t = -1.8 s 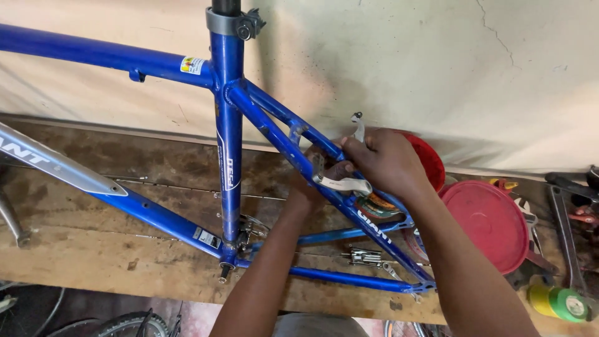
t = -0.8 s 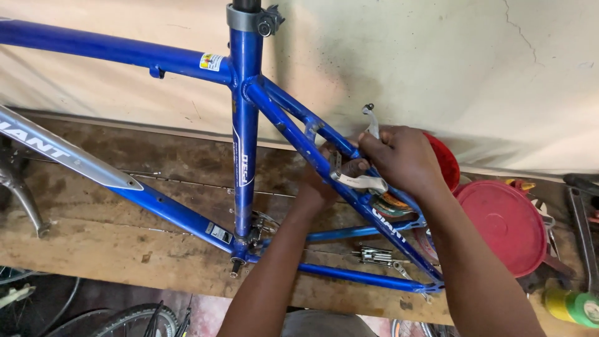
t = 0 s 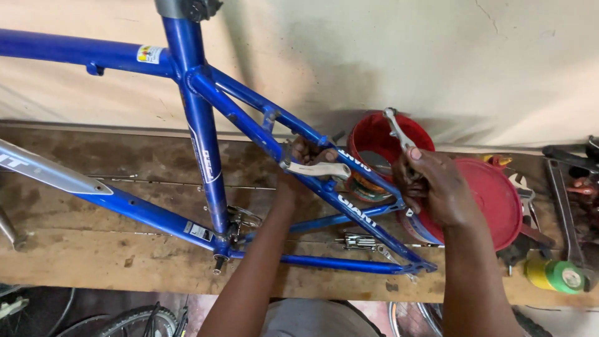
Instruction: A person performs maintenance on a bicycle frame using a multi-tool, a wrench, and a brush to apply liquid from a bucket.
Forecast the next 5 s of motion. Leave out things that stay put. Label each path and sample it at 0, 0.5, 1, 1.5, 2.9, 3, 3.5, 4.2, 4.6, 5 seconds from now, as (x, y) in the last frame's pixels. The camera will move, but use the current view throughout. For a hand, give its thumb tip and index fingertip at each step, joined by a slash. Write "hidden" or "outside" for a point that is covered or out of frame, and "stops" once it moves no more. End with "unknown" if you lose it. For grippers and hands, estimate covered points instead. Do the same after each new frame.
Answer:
silver brake arm with small end bolt: (402, 138) (413, 179) (425, 206) (403, 242) (385, 229) stops
left hand: (314, 149)/(326, 151) (375, 213)/(369, 202) (367, 246)/(374, 240) (359, 251)/(360, 240) (344, 245)/(341, 239) (343, 245)/(341, 239) (343, 241)/(340, 239) (348, 243)/(346, 230) (344, 221)/(351, 209) (342, 209)/(346, 190)
right hand: (412, 150)/(403, 180) (411, 200)/(404, 218) (417, 228)/(405, 228) (402, 270)/(389, 262) (361, 264)/(359, 259) (360, 265)/(359, 259) (366, 271)/(368, 267) (361, 290)/(361, 285) (388, 286)/(377, 270) (335, 194)/(334, 153)

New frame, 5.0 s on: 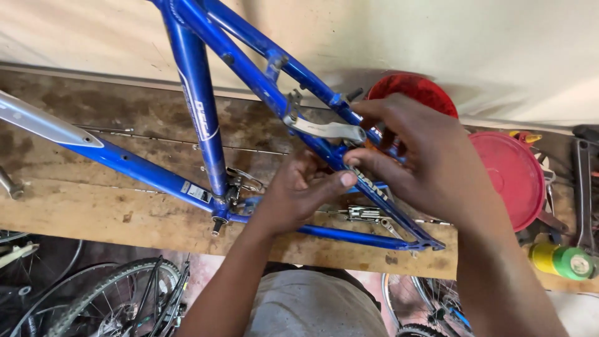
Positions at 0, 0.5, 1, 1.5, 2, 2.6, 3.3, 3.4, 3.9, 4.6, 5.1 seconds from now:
silver brake arm with cable bracket: (325, 129) (329, 132) (404, 58) (463, 108) (452, 160) (487, 233) (434, 237) (428, 237) hidden hidden hidden
open red bucket: (408, 101) (408, 101) (408, 101) (408, 101) (408, 101) (408, 101) (408, 101) (408, 101) (408, 101) (409, 123) (355, 121)
left hand: (353, 176)/(359, 155) (353, 173)/(360, 147) (353, 176)/(359, 169) (352, 176)/(356, 164) (361, 190)/(364, 178) (383, 238)/(382, 226) (348, 198)/(354, 199) (342, 197)/(348, 196) (332, 182)/(339, 184) (356, 106)/(365, 108) (323, 130)/(315, 120)
right hand: (347, 158)/(350, 110) (336, 144)/(340, 145) (396, 109)/(392, 103) (417, 151)/(398, 135) (435, 182)/(392, 177) (464, 241)/(465, 225) (408, 242)/(409, 227) (395, 245)/(403, 230) (401, 243)/(402, 248) (467, 207)/(451, 209) (479, 228)/(451, 228)

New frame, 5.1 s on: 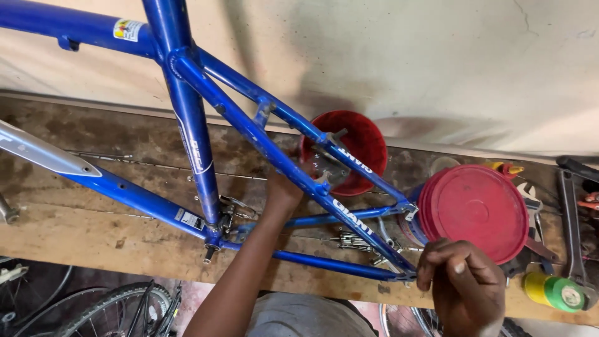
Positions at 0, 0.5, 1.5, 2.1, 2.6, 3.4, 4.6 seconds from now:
open red bucket: (343, 153) (307, 170) (305, 201) (311, 211) (315, 211) (337, 221) (325, 222)
yellow toothbrush: hidden hidden (293, 206) (310, 225) (340, 244) hidden (360, 220)
left hand: (313, 161)/(306, 151) (272, 193)/(259, 175) (262, 219)/(250, 188) (281, 224)/(269, 193) (273, 219)/(260, 197) (296, 246)/(286, 216) (275, 219)/(269, 198)
right hand: (455, 263)/(430, 261) (322, 289)/(294, 256) (288, 216)/(289, 214) (318, 255)/(319, 252) (382, 287)/(357, 261) (316, 268)/(328, 272) (395, 280)/(392, 257)

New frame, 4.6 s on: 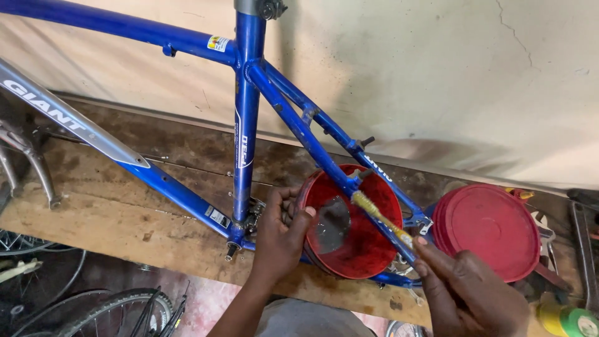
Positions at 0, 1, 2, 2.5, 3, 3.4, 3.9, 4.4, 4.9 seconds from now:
open red bucket: (349, 222) (349, 221) (346, 222) (348, 221) (351, 222) (355, 224) (359, 229) (365, 234) (364, 232)
yellow toothbrush: (384, 220) (381, 194) (371, 181) (377, 182) (391, 187) (391, 193) (392, 203) (389, 219) (390, 215)
left hand: (310, 209)/(303, 193) (310, 208)/(303, 193) (310, 208)/(303, 195) (309, 209)/(300, 193) (308, 202)/(302, 189) (312, 206)/(304, 193) (316, 211)/(309, 197) (321, 218)/(314, 203) (319, 218)/(311, 200)
right hand: (421, 261)/(419, 239) (410, 233)/(408, 220) (408, 217)/(399, 205) (417, 217)/(408, 199) (426, 216)/(412, 202) (424, 217)/(407, 202) (412, 233)/(400, 210) (401, 259)/(391, 224) (403, 253)/(393, 218)

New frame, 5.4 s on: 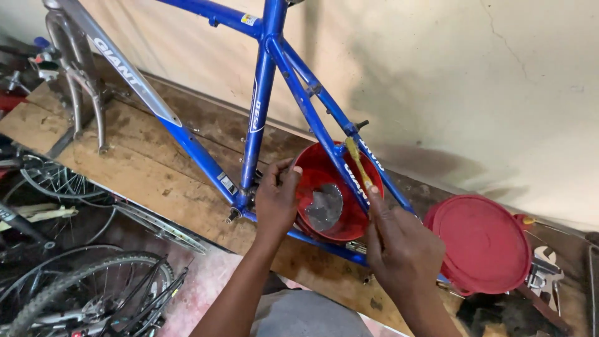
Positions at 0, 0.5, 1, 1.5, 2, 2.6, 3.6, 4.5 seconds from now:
open red bucket: (336, 192) (333, 190) (329, 188) (328, 184) (329, 184) (330, 187) (319, 168) (325, 159)
yellow toothbrush: (360, 167) (353, 169) (353, 166) (358, 164) (362, 164) (336, 207) (315, 185) (337, 176)
left hand: (296, 167)/(298, 162) (295, 165)/(295, 162) (291, 164)/(292, 160) (287, 160)/(289, 158) (290, 161)/(291, 157) (293, 167)/(293, 159) (289, 152)/(286, 142) (293, 144)/(292, 139)
right hand: (373, 217)/(373, 188) (364, 221)/(361, 189) (367, 222)/(364, 190) (371, 220)/(370, 186) (373, 218)/(378, 186) (351, 241)/(347, 223) (322, 210)/(319, 200) (352, 203)/(351, 187)

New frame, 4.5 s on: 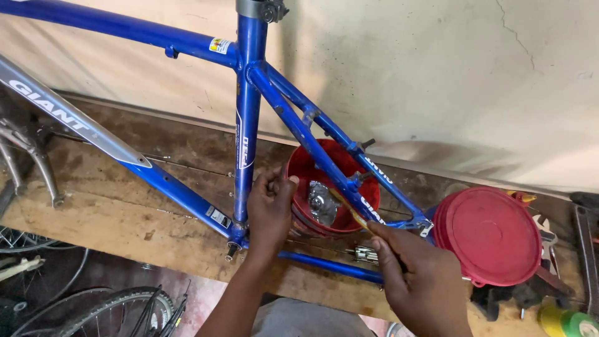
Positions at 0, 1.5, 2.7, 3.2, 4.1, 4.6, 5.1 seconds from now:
open red bucket: (332, 188) (350, 187) (357, 186) (354, 185) (344, 174) stops
yellow toothbrush: (354, 213) (389, 161) (383, 162) (383, 158) (382, 160) (377, 158) (369, 138)
left hand: (294, 179)/(289, 168) (327, 181)/(311, 166) (333, 187)/(316, 173) (328, 185)/(311, 171) (320, 175)/(302, 156) stops
right hand: (378, 244)/(371, 223) (422, 200)/(415, 178) (411, 205)/(404, 181) (409, 202)/(403, 177) (413, 204)/(404, 179) (402, 196)/(392, 175) (419, 128)/(395, 126)

